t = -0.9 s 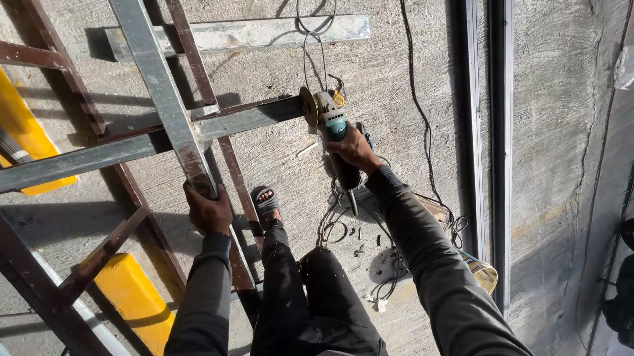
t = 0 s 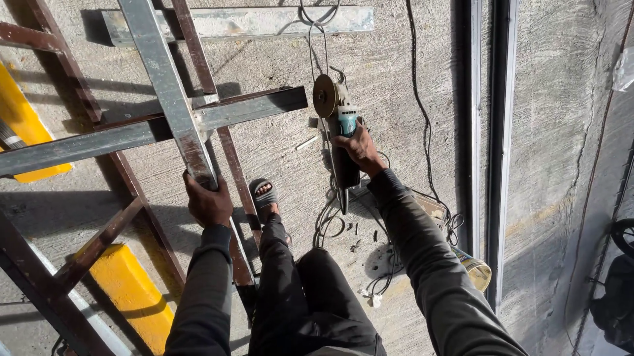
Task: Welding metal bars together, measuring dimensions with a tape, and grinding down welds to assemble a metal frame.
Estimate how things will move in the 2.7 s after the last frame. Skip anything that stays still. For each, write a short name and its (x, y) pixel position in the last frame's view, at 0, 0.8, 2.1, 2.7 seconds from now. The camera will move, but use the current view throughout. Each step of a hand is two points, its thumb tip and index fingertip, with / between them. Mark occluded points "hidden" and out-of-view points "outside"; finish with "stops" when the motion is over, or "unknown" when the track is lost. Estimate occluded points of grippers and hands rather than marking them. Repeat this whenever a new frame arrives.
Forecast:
right hand: (331, 143)/(341, 133) (329, 148)/(339, 130) (327, 156)/(341, 143) (319, 149)/(336, 134)

